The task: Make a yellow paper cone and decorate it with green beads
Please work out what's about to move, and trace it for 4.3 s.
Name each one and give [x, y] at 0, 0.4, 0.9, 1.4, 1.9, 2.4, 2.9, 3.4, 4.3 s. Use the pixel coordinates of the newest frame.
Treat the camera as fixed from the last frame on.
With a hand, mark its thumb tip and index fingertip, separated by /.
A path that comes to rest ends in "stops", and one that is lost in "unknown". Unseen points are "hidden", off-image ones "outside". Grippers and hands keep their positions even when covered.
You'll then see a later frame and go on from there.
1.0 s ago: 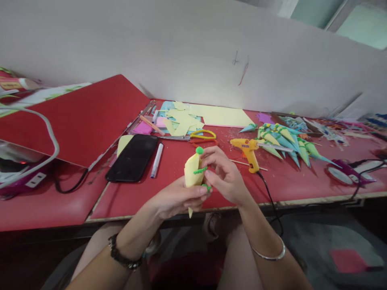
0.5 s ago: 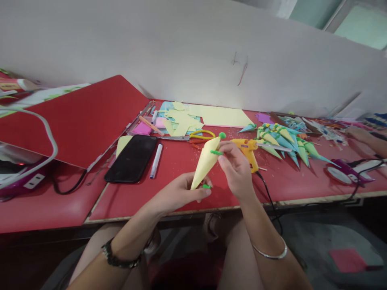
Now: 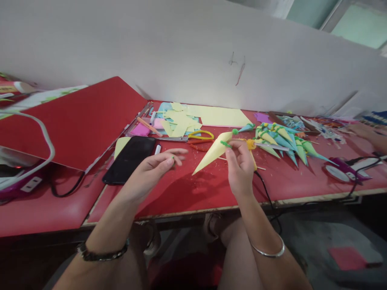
yellow paper cone with green decorations: [215, 151] [196, 159] [192, 154] [192, 151] [207, 166] [211, 170] [209, 178] [204, 169] [201, 167]
small green bead piece: [200, 182] [195, 178] [190, 173] hidden hidden hidden [201, 182] [193, 177] [191, 175]
left hand: [179, 160]/[182, 170] [207, 179]/[204, 189] [188, 163]/[193, 179] [195, 166]/[192, 181] [198, 175]/[183, 192] [205, 168]/[200, 181] [208, 172]/[209, 186] [211, 178]/[211, 176] [208, 176]/[208, 174]
right hand: [227, 150]/[226, 148] [205, 161]/[200, 152] [196, 173]/[187, 166] [198, 166]/[194, 169] [219, 153]/[218, 157] [215, 153]/[216, 154] [207, 159]/[207, 158] [226, 149]/[223, 149] [214, 153]/[215, 151]

